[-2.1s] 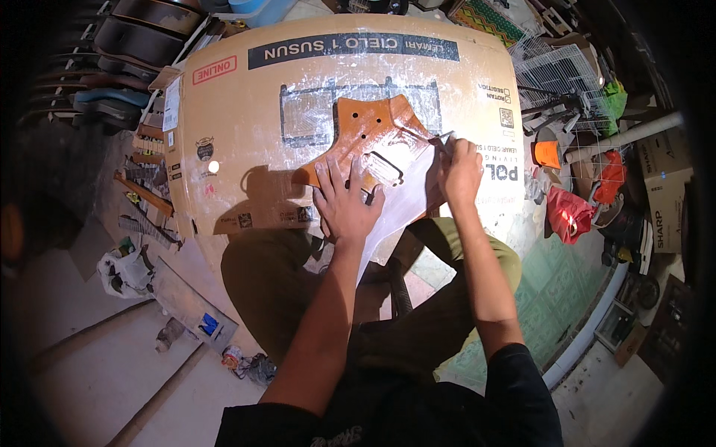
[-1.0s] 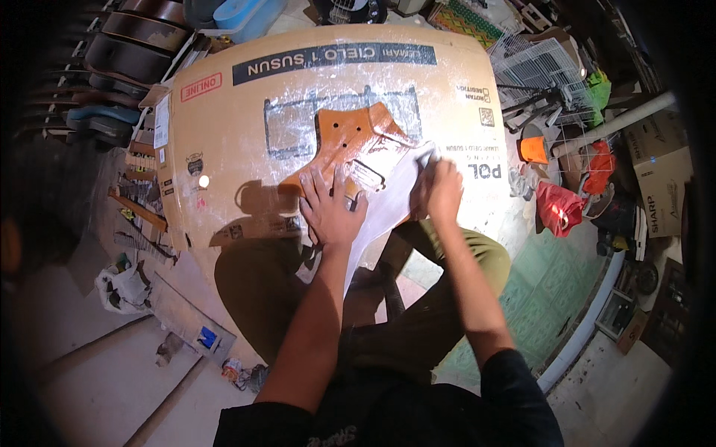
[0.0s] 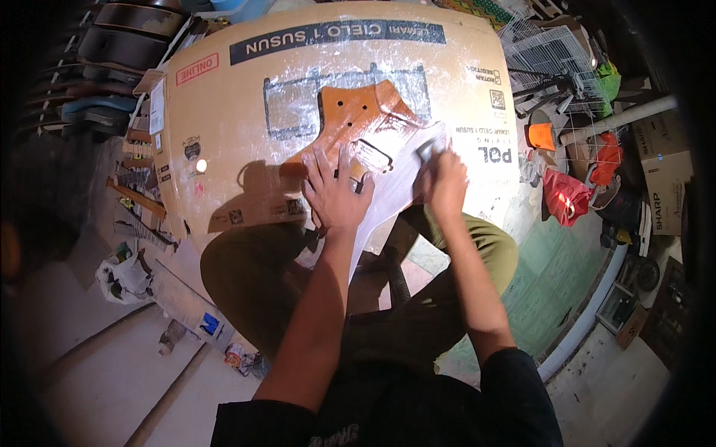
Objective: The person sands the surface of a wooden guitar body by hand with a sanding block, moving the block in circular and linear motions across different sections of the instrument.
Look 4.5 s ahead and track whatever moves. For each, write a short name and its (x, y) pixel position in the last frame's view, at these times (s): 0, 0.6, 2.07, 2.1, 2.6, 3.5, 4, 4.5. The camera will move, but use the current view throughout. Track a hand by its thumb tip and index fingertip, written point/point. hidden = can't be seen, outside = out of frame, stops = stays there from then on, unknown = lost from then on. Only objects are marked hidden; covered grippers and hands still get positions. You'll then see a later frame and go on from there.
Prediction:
sanding block: (431, 150) (395, 194) (410, 173) (421, 159) (415, 162) (406, 167) (424, 162) (387, 197)
left hand: (367, 177)/(344, 147) (366, 178)/(343, 148) (359, 175)/(339, 149) (359, 174)/(340, 150) (359, 178)/(332, 160) stops
right hand: (426, 174)/(430, 164) (406, 204)/(409, 186) (413, 188)/(414, 174) (423, 176)/(424, 162) (414, 184)/(417, 170) (417, 185)/(415, 168) (420, 184)/(423, 172) (397, 205)/(394, 189)

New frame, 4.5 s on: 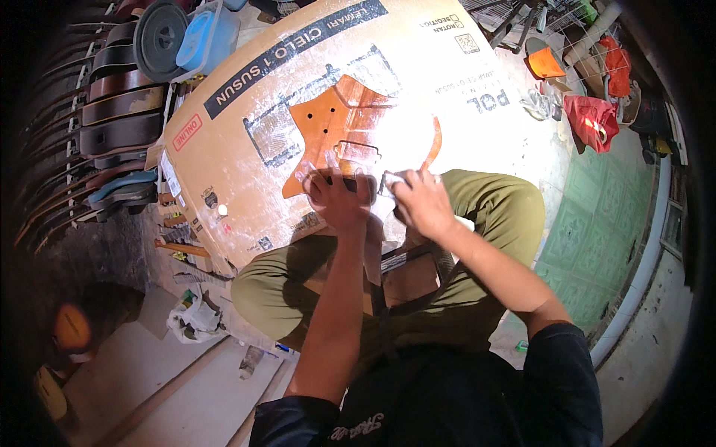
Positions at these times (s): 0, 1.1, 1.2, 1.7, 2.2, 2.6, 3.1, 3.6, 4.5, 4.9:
wooden guitar body: (359, 151) (355, 152) (356, 150) (354, 151) (354, 154) (356, 148) (361, 146) (354, 137) stops
sanding block: (390, 184) (459, 106) (463, 111) (470, 103) (454, 116) (458, 163) (456, 170) (439, 159) (435, 113) (427, 139)
left hand: (358, 173)/(332, 166) (354, 184)/(326, 166) (371, 201)/(345, 179) (420, 118)/(399, 86) (392, 237)/(389, 212) (397, 216)/(364, 195) (387, 237)/(366, 215) (366, 215)/(334, 183) (361, 163)/(325, 148) (359, 164)/(322, 147)
right hand: (403, 188)/(395, 175) (457, 110)/(469, 94) (462, 117)/(474, 104) (467, 109)/(477, 101) (453, 120)/(462, 110) (456, 168)/(464, 150) (450, 178)/(460, 162) (442, 169)/(448, 145) (440, 140)/(432, 118) (431, 158)/(422, 140)

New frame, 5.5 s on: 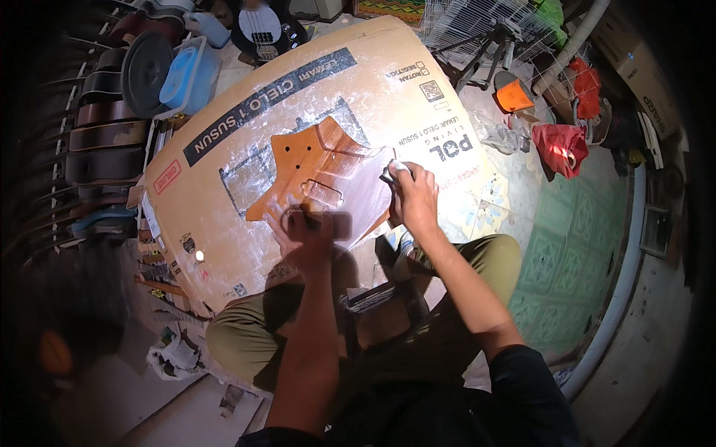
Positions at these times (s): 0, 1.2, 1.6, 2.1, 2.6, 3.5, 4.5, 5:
sanding block: (394, 172) (381, 210) (388, 192) (383, 212) (391, 188) (379, 213) (381, 205) (378, 218)
right hand: (396, 196)/(387, 178) (390, 217)/(379, 202) (395, 206)/(386, 190) (387, 226)/(377, 212) (395, 204)/(389, 188) (387, 221)/(379, 207) (387, 220)/(380, 203) (378, 231)/(372, 215)

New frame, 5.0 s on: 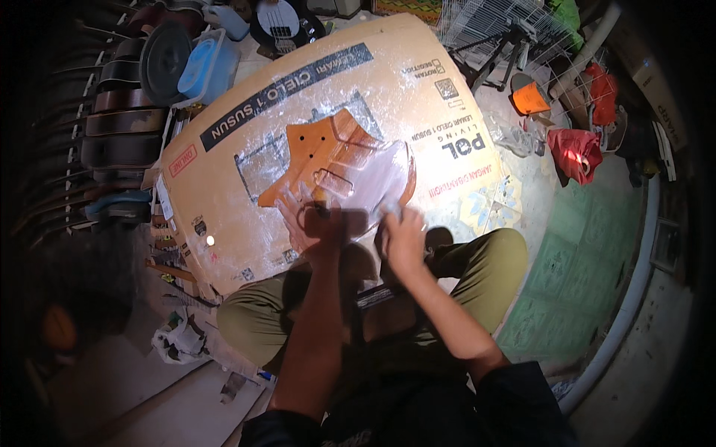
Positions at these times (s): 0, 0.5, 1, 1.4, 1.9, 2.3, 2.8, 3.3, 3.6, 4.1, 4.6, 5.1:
sanding block: (388, 210) (401, 181) (384, 216) (382, 210) (390, 207) (388, 206) (405, 143) (406, 178) (404, 171) (403, 137) (407, 175) (403, 143)
right hand: (388, 223)/(382, 207) (402, 202)/(396, 184) (390, 224)/(382, 207) (392, 220)/(386, 202) (389, 225)/(380, 208) (396, 214)/(386, 198) (410, 165)/(405, 146) (411, 186)/(407, 166) (411, 180)/(409, 159) (411, 160)/(410, 140) (410, 179)/(408, 158) (409, 162)/(407, 141)

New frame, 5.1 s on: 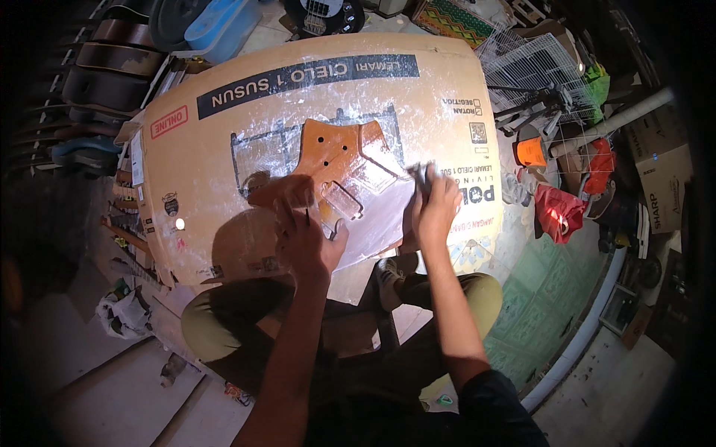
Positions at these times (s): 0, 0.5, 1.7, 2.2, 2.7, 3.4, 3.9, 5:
sanding block: (422, 174) (422, 179) (418, 187) (415, 198) (422, 168) (420, 179) (406, 212) (475, 238)
left hand: (336, 226)/(305, 199) (337, 225)/(307, 205) (335, 226)/(308, 208) (334, 226)/(302, 200) (336, 227)/(305, 196) (337, 222)/(308, 192) (329, 226)/(304, 191) (415, 209)/(389, 174)
right hand: (422, 195)/(428, 174) (423, 193)/(430, 172) (418, 200)/(424, 182) (416, 211)/(420, 191) (420, 192)/(425, 173) (412, 208)/(415, 190) (409, 224)/(408, 204) (466, 245)/(482, 231)

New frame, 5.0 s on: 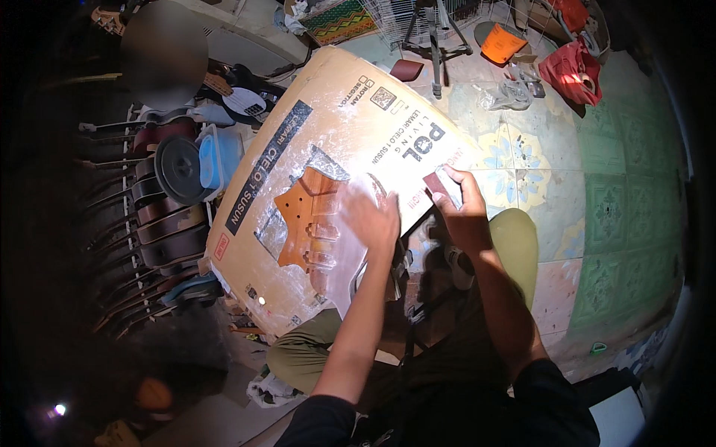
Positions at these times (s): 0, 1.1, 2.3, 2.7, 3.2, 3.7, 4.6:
wooden guitar body: (333, 231) (337, 228) (339, 229) (339, 218) (337, 225) (338, 221) (335, 227)
sanding block: (443, 186) (460, 175) (457, 173) (436, 182) (435, 228) (448, 225) (447, 236)
left hand: (398, 196)/(359, 186) (410, 196)/(385, 188) (376, 229)/(350, 226) (357, 300)/(349, 299) (362, 300)/(355, 301) (368, 291)/(356, 293) (367, 290)/(355, 291)
right hand: (438, 198)/(446, 174) (452, 184)/(460, 163) (445, 182)/(452, 164) (432, 192)/(442, 172) (433, 235)/(438, 215) (441, 235)/(442, 218) (444, 242)/(446, 225)

